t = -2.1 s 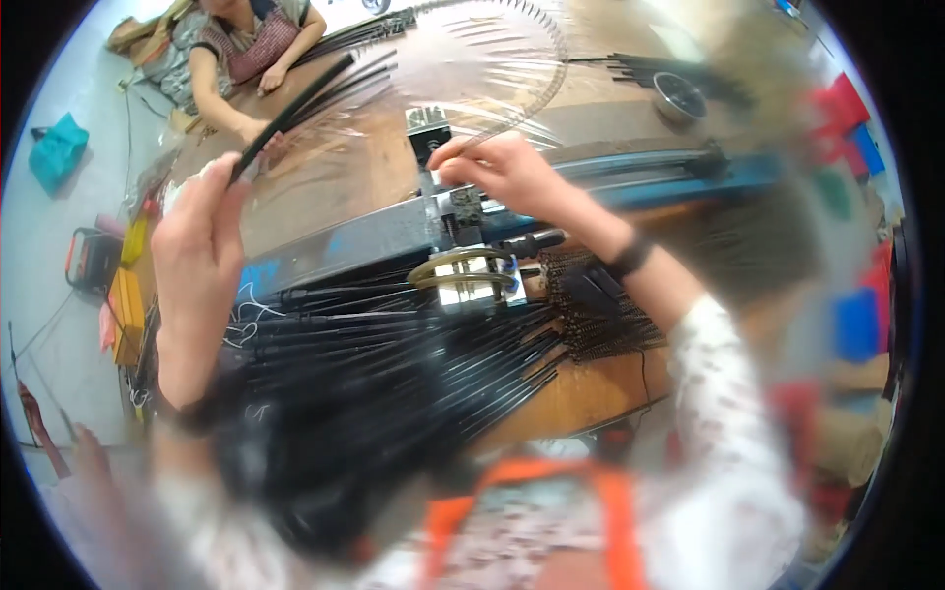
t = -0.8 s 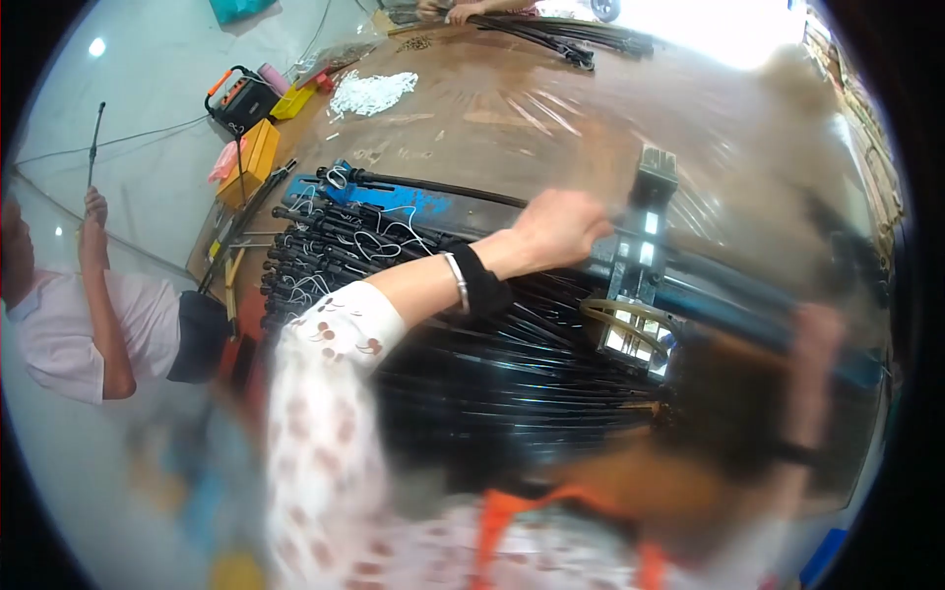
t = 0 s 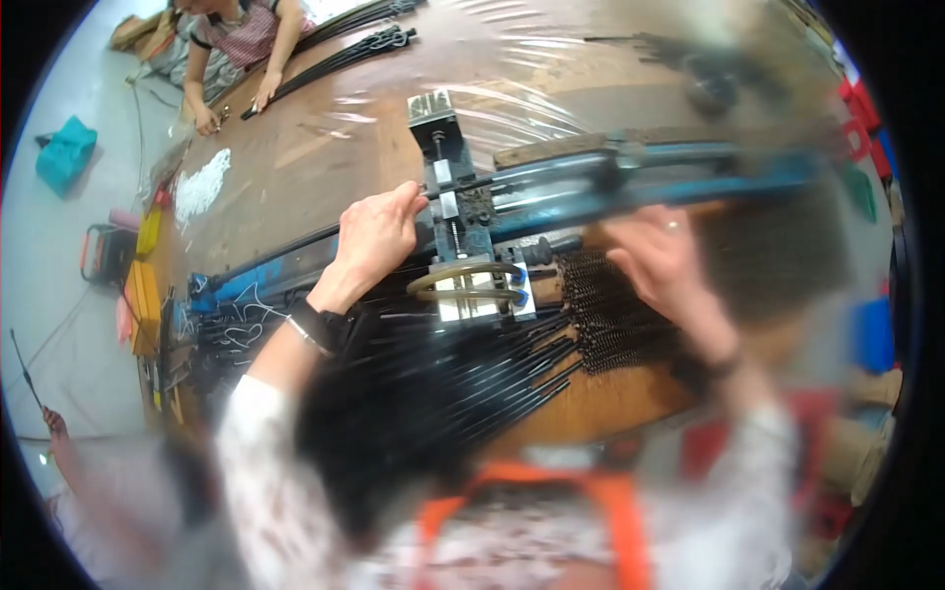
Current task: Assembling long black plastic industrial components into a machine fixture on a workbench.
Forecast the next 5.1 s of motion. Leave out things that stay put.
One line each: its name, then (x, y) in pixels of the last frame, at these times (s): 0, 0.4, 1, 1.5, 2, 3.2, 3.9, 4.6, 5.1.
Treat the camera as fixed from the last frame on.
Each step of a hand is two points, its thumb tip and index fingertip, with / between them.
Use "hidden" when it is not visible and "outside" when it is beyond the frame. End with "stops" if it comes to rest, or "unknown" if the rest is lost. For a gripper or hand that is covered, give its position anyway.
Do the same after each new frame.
black umbrella shaft: (307, 239) (315, 239) (329, 204) (304, 196) stops
black umbrella shaft: hidden hidden hidden (438, 347) (472, 365) (521, 210) (261, 176) (203, 295) (279, 234)
long coil spring: hidden hidden hidden hidden (711, 306) (730, 240) (540, 95) (342, 85) hidden
left hand: (420, 200)/(406, 207) (417, 201)/(403, 208) (342, 255)/(349, 248) (473, 359)/(480, 344) (496, 367)/(534, 337) (544, 197)/(583, 180) (287, 173)/(301, 140) (220, 277)/(214, 253) (409, 201)/(413, 190)
right hand: (616, 248)/(614, 228) (575, 259)/(570, 239) (599, 323)/(609, 313) (587, 312)/(591, 307) (595, 346)/(587, 329) (654, 237)/(684, 171) (635, 191)/(631, 170) (430, 196)/(439, 191) (704, 154)/(704, 152)

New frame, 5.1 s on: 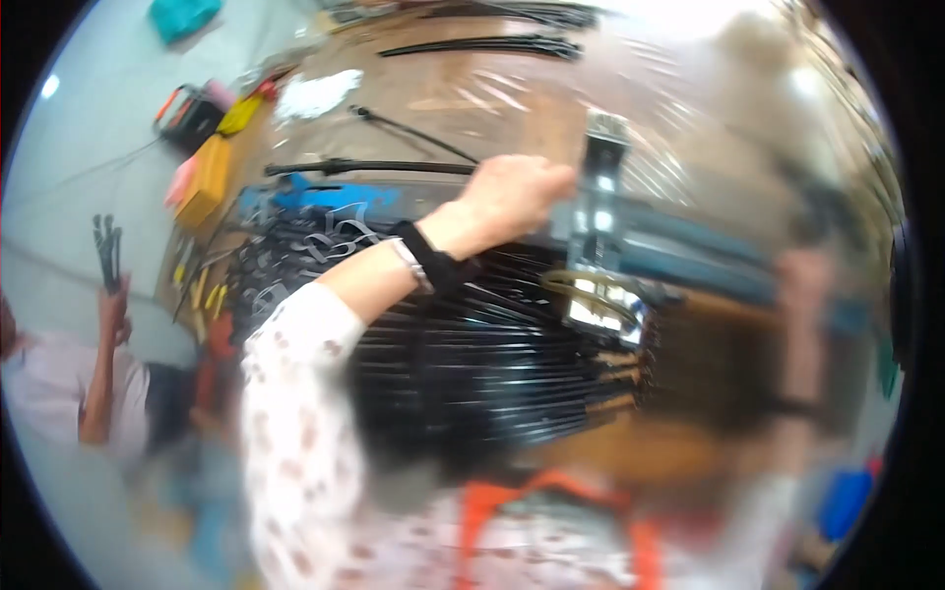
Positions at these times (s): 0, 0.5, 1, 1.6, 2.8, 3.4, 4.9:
black umbrella shaft: (421, 167) (414, 184) (435, 186) (444, 194) (421, 165) stops
black umbrella shaft: hidden hidden hidden hidden (474, 337) (508, 360) (574, 197)
long coil spring: hidden hidden hidden hidden hidden (702, 376) (734, 277)
left hand: (552, 195)/(557, 187) (570, 199)/(557, 199) (560, 206)/(552, 202) (556, 200)/(546, 200) (514, 348)/(521, 340) (554, 383)/(557, 380) (592, 220)/(630, 201)
right hand: (786, 263)/(787, 262) (778, 256)/(779, 254) (751, 280)/(747, 251) (662, 307)/(664, 291) (630, 355)/(632, 346) (615, 396)/(620, 375) (733, 303)/(735, 276)

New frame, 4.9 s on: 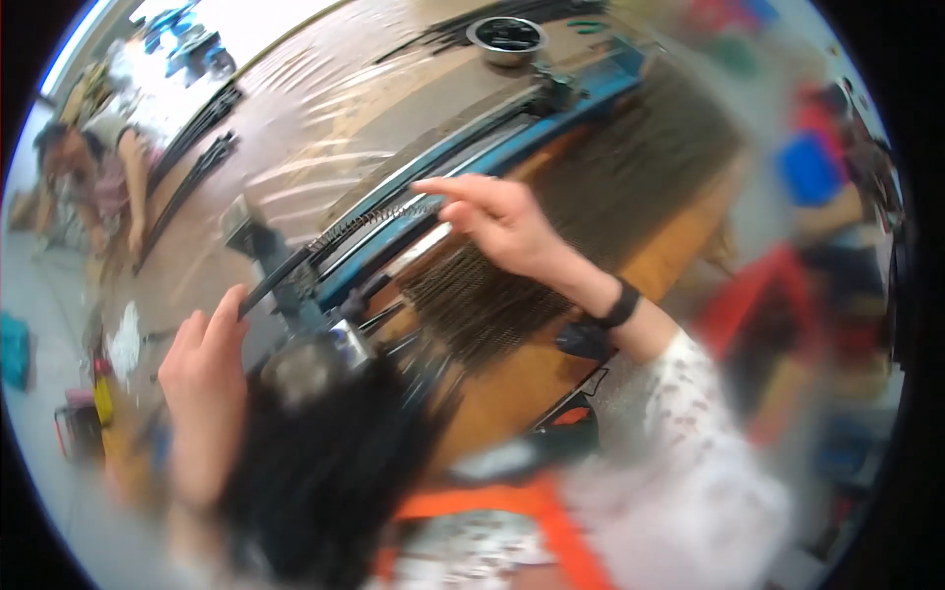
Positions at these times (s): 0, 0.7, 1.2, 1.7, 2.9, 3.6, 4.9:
black umbrella shaft: (207, 339) (234, 372) (247, 384) (235, 397) (182, 367) (181, 419) (231, 338)
long coil spring: (406, 211) (449, 269) (454, 294) (498, 270) (393, 213) (148, 200) hidden
left hand: (242, 327)/(241, 292) (265, 370)/(268, 345) (278, 382)/(276, 352) (268, 391)/(275, 371) (190, 370)/(187, 335) (154, 429)/(138, 405) (274, 289)/(266, 291)
right hand: (429, 230)/(409, 208) (384, 278)/(385, 276) (397, 297)/(396, 297) (384, 332)/(394, 340) (440, 214)/(416, 201) (238, 284)/(237, 275) (502, 114)/(497, 110)

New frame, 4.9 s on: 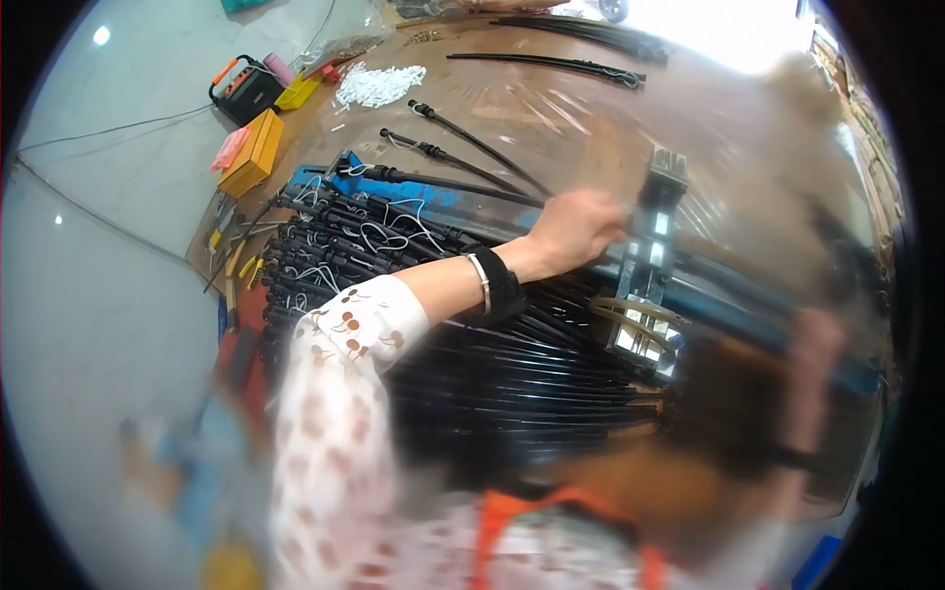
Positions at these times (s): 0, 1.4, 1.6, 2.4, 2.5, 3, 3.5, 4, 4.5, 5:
black umbrella shaft: (475, 189) (474, 158) (499, 116) stops
black umbrella shaft: hidden hidden (521, 311) (556, 357) (562, 349) (507, 322) (671, 296) (736, 299) (726, 296) (698, 297)
long coil spring: hidden hidden hidden hidden hidden hidden (783, 403) (814, 407) stops
left hand: (624, 234)/(613, 225) (545, 261)/(544, 263) (564, 339)/(564, 337) (572, 380)/(625, 378) (590, 386)/(638, 383) (640, 416)/(654, 401) (690, 319)/(721, 315) (748, 316)/(773, 320) (724, 315)/(758, 320) (707, 312)/(739, 316)
right hand: (805, 319)/(806, 314) (670, 403)/(680, 397) (682, 394)/(685, 387) (687, 420)/(685, 409) (705, 428)/(699, 421) (707, 438)/(714, 417) (766, 388)/(798, 366) (808, 387)/(827, 371) (829, 403)/(837, 402) (815, 391)/(816, 393)

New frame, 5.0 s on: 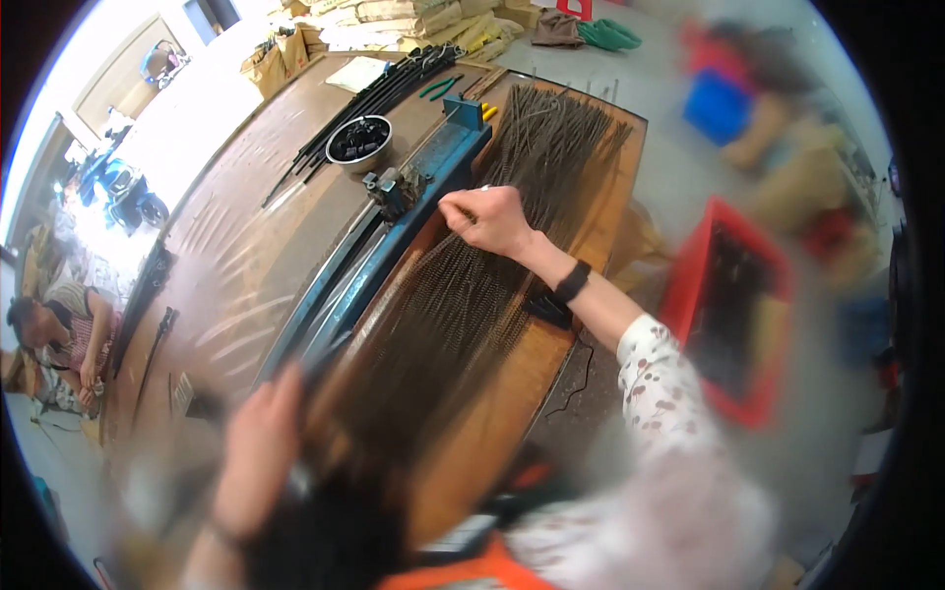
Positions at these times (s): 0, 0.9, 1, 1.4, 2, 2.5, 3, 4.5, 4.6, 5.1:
black umbrella shaft: (260, 428) (247, 449) (242, 449) (225, 453) (219, 470) (131, 484) (178, 562) (215, 497) (215, 490) (211, 499)
long coil spring: (455, 236) (427, 260) (441, 252) (437, 293) (388, 334) (182, 327) (114, 395) hidden hidden hidden
left hand: (283, 410)/(296, 371) (267, 430)/(275, 401) (260, 435)/(268, 402) (247, 440)/(254, 411) (242, 465)/(247, 423) (129, 486)/(117, 469) (166, 560)/(152, 544) (237, 436)/(235, 435) (238, 437)/(235, 437) (232, 441)/(230, 446)
right hand: (435, 232)/(438, 231) (397, 276)/(391, 262) (389, 297)/(380, 284) (372, 351)/(353, 322) (333, 386)/(304, 349) (322, 333)/(315, 326) (206, 440)/(207, 437) (371, 221)/(370, 217) (371, 232)/(361, 228) (347, 394)/(325, 384)

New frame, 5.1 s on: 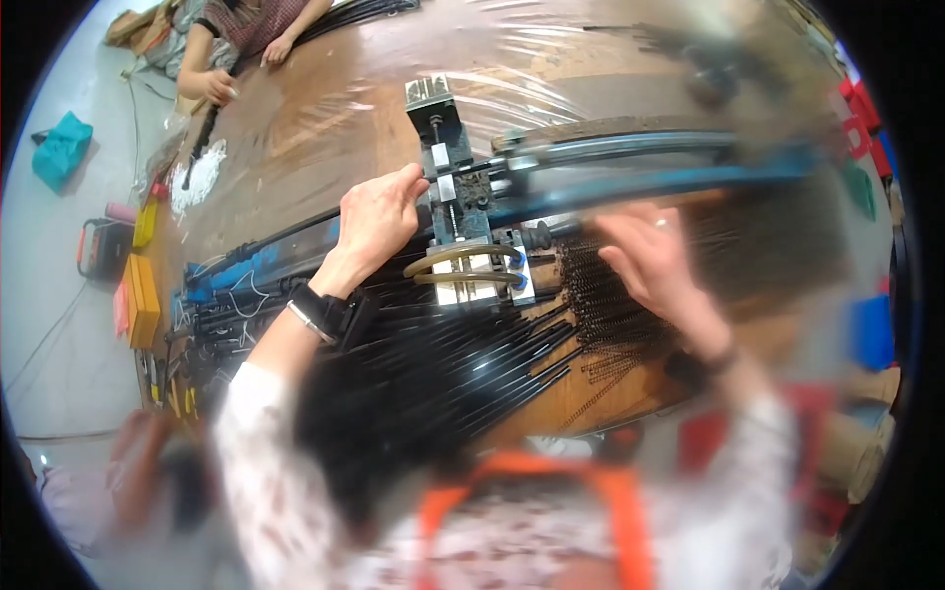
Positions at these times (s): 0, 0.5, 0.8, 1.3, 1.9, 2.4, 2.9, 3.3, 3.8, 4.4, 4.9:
black umbrella shaft: (303, 226) (308, 199) (269, 162) (312, 137) stops
black umbrella shaft: hidden hidden hidden (401, 367) (395, 373) (408, 358) (442, 211) (531, 211) (548, 227) (561, 234) (560, 230)
long coil spring: hidden hidden hidden hidden (649, 275) (668, 294) (743, 229) (746, 249) (767, 243) (716, 217) (734, 225)
left hand: (420, 185)/(410, 188) (395, 176)/(393, 176) (327, 175)/(327, 165) (445, 358)/(438, 353) (430, 375)/(446, 349) (444, 360)/(486, 327) (467, 233)/(525, 195) (537, 228)/(586, 205) (568, 263)/(616, 231) (580, 264)/(618, 232) (584, 249)/(615, 229)
right hand: (608, 247)/(603, 222) (564, 244)/(566, 220) (599, 399)/(595, 391) (542, 315)/(541, 304) (533, 338)/(526, 316) (548, 338)/(536, 308) (655, 218)/(673, 165) (689, 230)/(699, 196) (710, 249)/(713, 218) (793, 179)/(793, 160) (807, 177)/(810, 166)

